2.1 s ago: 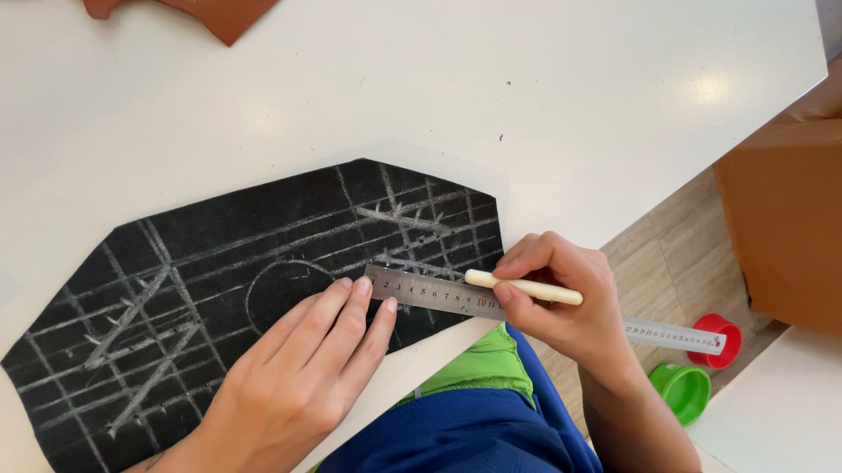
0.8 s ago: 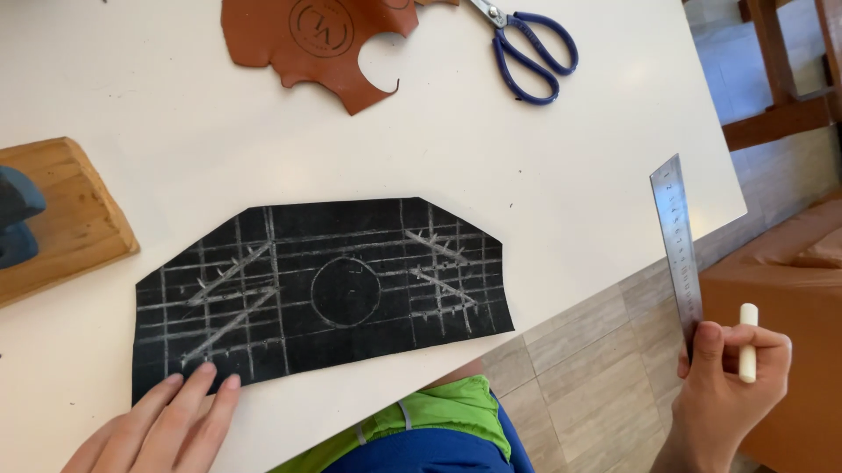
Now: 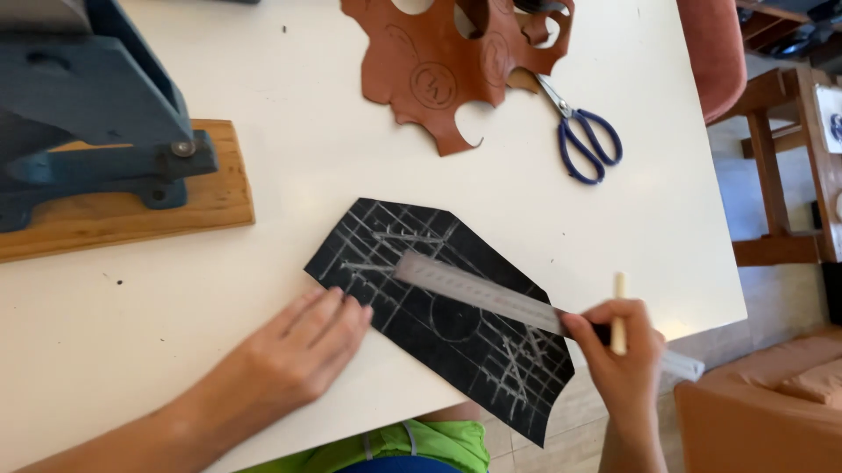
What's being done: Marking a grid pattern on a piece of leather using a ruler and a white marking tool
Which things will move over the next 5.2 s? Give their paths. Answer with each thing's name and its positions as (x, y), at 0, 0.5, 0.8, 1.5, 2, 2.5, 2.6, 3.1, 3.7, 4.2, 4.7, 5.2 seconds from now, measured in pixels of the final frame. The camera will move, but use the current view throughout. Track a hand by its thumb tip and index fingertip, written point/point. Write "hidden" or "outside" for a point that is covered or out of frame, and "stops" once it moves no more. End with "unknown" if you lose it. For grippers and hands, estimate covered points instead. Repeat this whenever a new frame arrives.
black leather piece with white grid: (451, 310) (444, 303) (444, 296) (446, 287) (425, 297) (387, 317) (382, 316) (365, 330) (324, 288) (316, 278) stops
steel ruler: (550, 319) (509, 296) (505, 303) (557, 309) (584, 294) (633, 343) (628, 341) (602, 327) (544, 343) (534, 332) stops
white marking pen: (618, 313) (560, 265) (562, 270) (622, 279) (653, 284) (718, 357) (716, 371) (675, 331) (593, 308) (594, 314) (595, 328) (597, 329)
left hand: (331, 334)/(365, 311) (367, 356)/(377, 316) (369, 353)/(378, 317) (365, 335)/(377, 316) (373, 321)/(341, 310) (365, 269)/(399, 238) (364, 256)/(407, 248) (429, 423)/(447, 367) (373, 407)/(348, 375) (399, 366)/(413, 353) (395, 360)/(409, 348) (399, 362)/(400, 343)
right hand: (568, 320)/(592, 319) (514, 289)/(541, 282) (513, 296)/(542, 283) (573, 301)/(603, 293) (612, 285)/(629, 285) (669, 345)/(689, 349) (670, 351)/(685, 357) (627, 327)/(647, 326) (546, 335)/(571, 328) (540, 336)/(572, 330) (532, 346)/(565, 341) (536, 343)/(563, 342)

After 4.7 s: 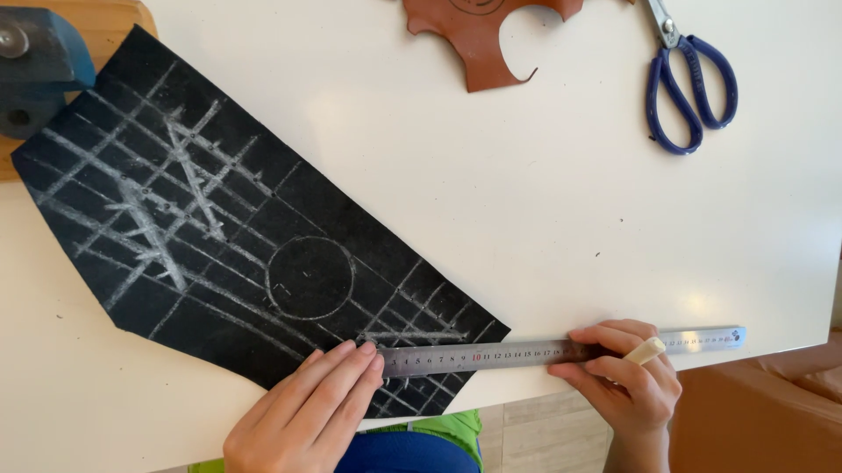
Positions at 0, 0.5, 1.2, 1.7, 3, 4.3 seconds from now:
white marking pen: (637, 357) (639, 359) (641, 367) (640, 367) (642, 365) (696, 402)
left hand: (363, 372)/(384, 358) (370, 372)/(374, 349) stops
right hand: (549, 362)/(592, 367) (554, 360)/(591, 367) (558, 364)/(599, 376) (557, 369)/(600, 379) (562, 368)/(603, 376) (603, 397)/(640, 403)

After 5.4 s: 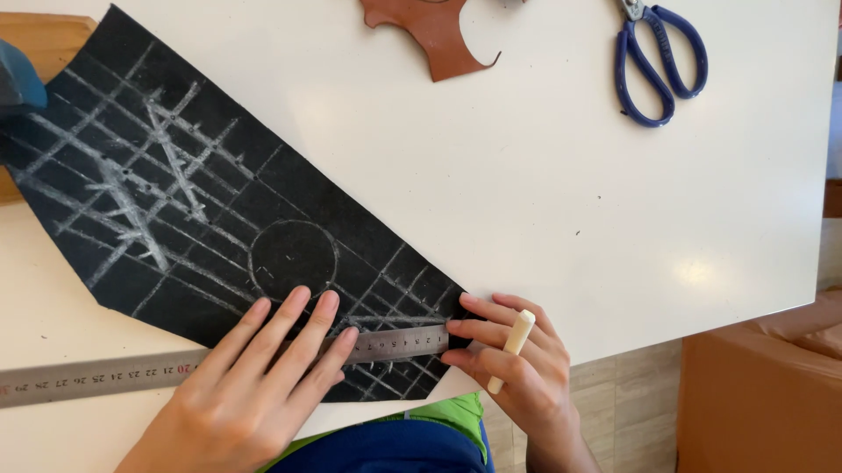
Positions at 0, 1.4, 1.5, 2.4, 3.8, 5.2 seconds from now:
steel ruler: (210, 365) (184, 338) (185, 339) (184, 329) (180, 342) (193, 338)
white marking pen: (510, 351) (497, 359) (496, 361) (511, 354) (497, 358) (510, 348)
left hand: (339, 388)/(352, 330) (284, 409)/(325, 345) (289, 412)/(327, 345) (290, 407)/(327, 349) (305, 386)/(330, 347) (298, 371)/(325, 345)

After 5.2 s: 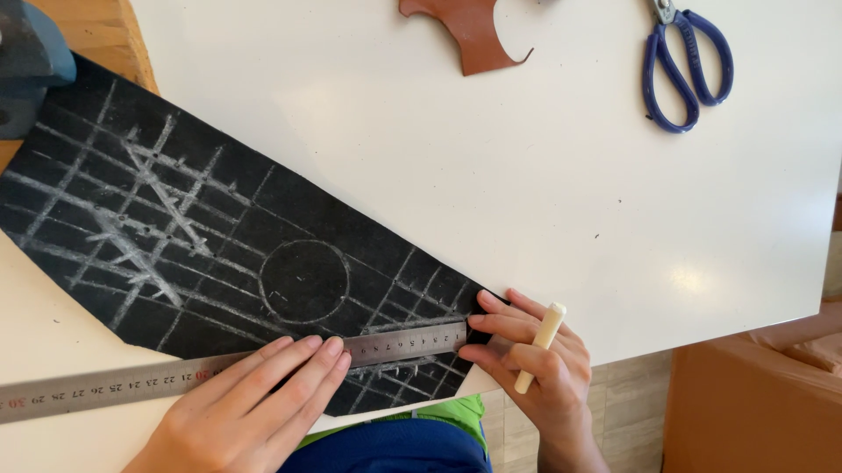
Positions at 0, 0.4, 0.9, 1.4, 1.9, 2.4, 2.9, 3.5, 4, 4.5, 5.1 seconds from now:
white marking pen: (539, 348) (532, 358) (528, 362) (543, 351) (541, 350) (547, 326) (506, 328) (505, 326) (524, 313) (521, 341) (531, 336)
left hand: (324, 393)/(348, 362) (324, 394)/(352, 363) (322, 401)/(352, 367) (326, 399)/(350, 367) (324, 397)/(349, 365) (333, 395)/(354, 367) (346, 390)/(355, 368) (344, 389)/(352, 370) (343, 390)/(352, 365) (337, 387)/(349, 363) (334, 382)/(348, 363)
right hand: (461, 354)/(508, 362) (460, 352)/(506, 369) (457, 353)/(500, 372) (458, 367)/(513, 362) (457, 361)/(506, 358) (561, 332)/(513, 313) (479, 330)/(489, 322) (478, 329)/(489, 318) (505, 314)/(508, 301) (462, 360)/(492, 349) (465, 357)/(506, 346)

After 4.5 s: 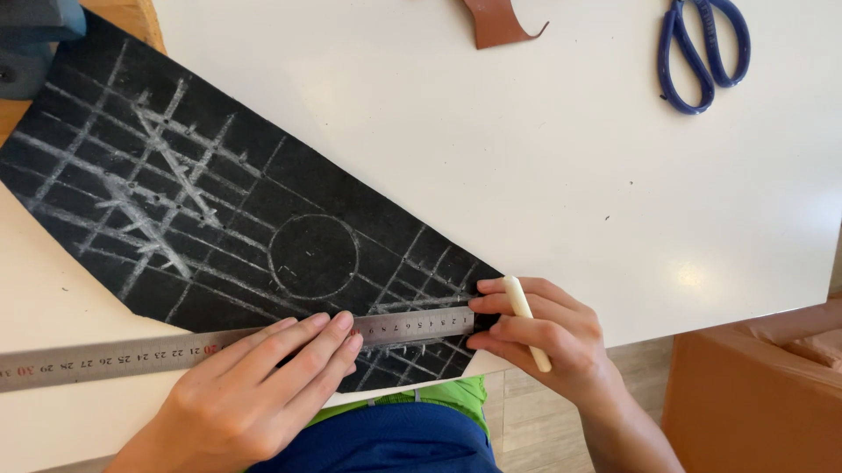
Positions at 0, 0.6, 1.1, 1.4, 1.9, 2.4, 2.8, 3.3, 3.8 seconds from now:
steel ruler: (221, 348) (217, 353) (217, 350) (218, 354) (212, 357) (209, 358) (205, 356) stops
white marking pen: (526, 323) (537, 318) (526, 328) (551, 333) (490, 313) (485, 310) (492, 306) (486, 310) (469, 311)
left hand: (342, 365)/(354, 343) (340, 360)/(353, 342) (331, 361)/(352, 335) (331, 361)/(355, 335) (327, 362)/(353, 335) (325, 359)/(352, 333) (324, 362)/(351, 334) stops
right hand: (467, 343)/(497, 331) (470, 339)/(512, 327) (467, 335)/(504, 339) (539, 354)/(503, 314) (461, 315)/(467, 308) (459, 312)/(467, 308) (466, 308)/(473, 304) (458, 313)/(466, 306) (441, 314)/(449, 304)

